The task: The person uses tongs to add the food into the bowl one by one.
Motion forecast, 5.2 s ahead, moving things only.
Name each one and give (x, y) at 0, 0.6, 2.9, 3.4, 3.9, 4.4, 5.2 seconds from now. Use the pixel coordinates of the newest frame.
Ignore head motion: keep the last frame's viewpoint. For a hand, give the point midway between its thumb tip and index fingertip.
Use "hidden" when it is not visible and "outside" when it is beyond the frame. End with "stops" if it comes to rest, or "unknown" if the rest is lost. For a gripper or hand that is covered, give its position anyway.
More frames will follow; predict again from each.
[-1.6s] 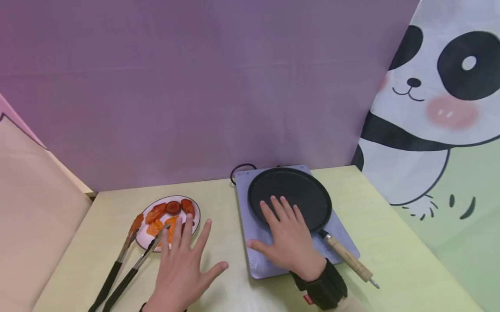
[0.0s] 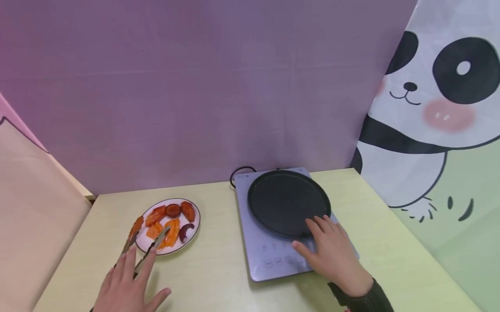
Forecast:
metal tongs with black handles: (139, 251) (139, 251) (133, 261) (132, 259) (140, 250) (159, 242) (171, 232)
left hand: (167, 268) (146, 277) (125, 288) (122, 286) (130, 269) (150, 259) (164, 253)
right hand: (301, 231) (327, 242) (339, 253) stops

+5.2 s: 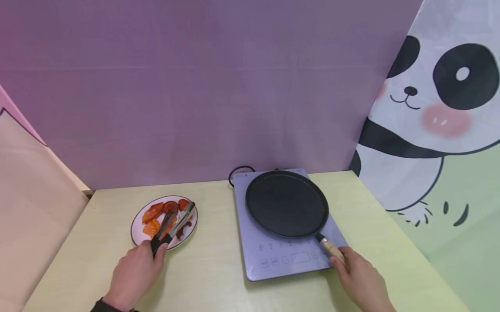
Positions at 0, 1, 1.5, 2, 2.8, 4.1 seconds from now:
metal tongs with black handles: (168, 230) (169, 227) (168, 228) (168, 229) (168, 229) (214, 207)
small reddish chicken wing: (184, 205) (185, 204) (186, 203) (186, 202) (187, 203) (234, 182)
left hand: (160, 250) (160, 242) (159, 243) (160, 242) (159, 242) (203, 225)

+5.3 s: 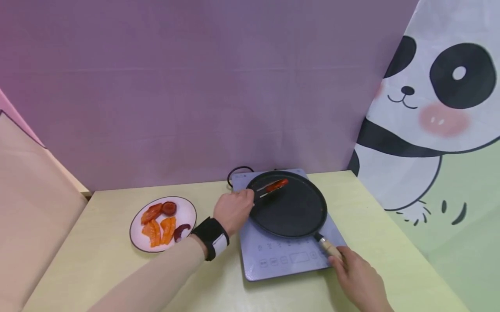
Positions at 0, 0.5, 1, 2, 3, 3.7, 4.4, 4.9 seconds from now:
metal tongs with black handles: (262, 192) (271, 188) (269, 187) (270, 193) (262, 209) (235, 234) (193, 238) (164, 232)
left hand: (251, 200) (259, 189) (260, 194) (263, 202) (251, 225) (223, 249) (182, 255) (156, 253)

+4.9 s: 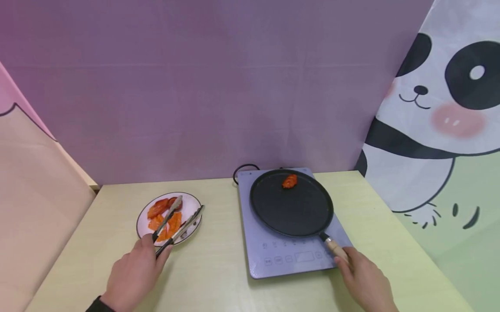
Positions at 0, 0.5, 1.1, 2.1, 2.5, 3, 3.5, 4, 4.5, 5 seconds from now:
metal tongs with black handles: (170, 228) (161, 223) (167, 220) (168, 219) (167, 218) (169, 217) (173, 214) (173, 214) (173, 214) (173, 209)
round reddish-brown food piece: (173, 203) (173, 203) (173, 203) (179, 203) (178, 203) (179, 204) (181, 204) (181, 202) (182, 203) (187, 192)
left hand: (162, 248) (151, 241) (157, 235) (160, 234) (158, 234) (159, 235) (162, 232) (161, 229) (161, 231) (165, 224)

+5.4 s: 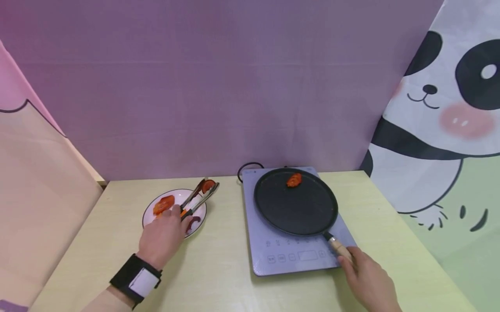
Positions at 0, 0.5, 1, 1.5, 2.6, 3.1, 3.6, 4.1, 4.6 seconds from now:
metal tongs with black handles: (194, 201) (230, 196) (251, 194) (260, 192) (260, 193) (262, 193) (262, 203) (257, 222) (242, 231)
round reddish-brown food piece: (209, 186) (244, 183) (264, 183) (271, 183) (273, 184) stops
left hand: (186, 217) (221, 211) (241, 207) (250, 203) (250, 207) (253, 206) (252, 217) (247, 232) (230, 245)

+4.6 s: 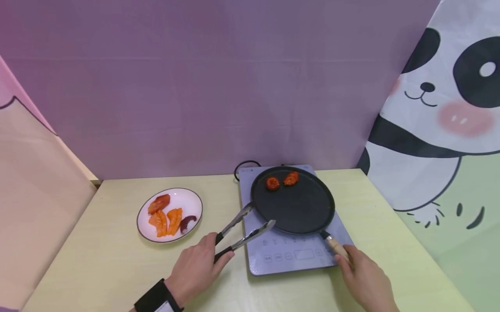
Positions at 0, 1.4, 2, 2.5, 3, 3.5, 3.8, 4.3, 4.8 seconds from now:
metal tongs with black handles: (238, 231) (178, 227) (160, 221) (151, 215) (146, 211) (147, 210) (148, 209) (155, 205) (153, 207)
left hand: (226, 245) (167, 244) (147, 237) (138, 232) (133, 230) (135, 228) (136, 227) (144, 224) (141, 225)

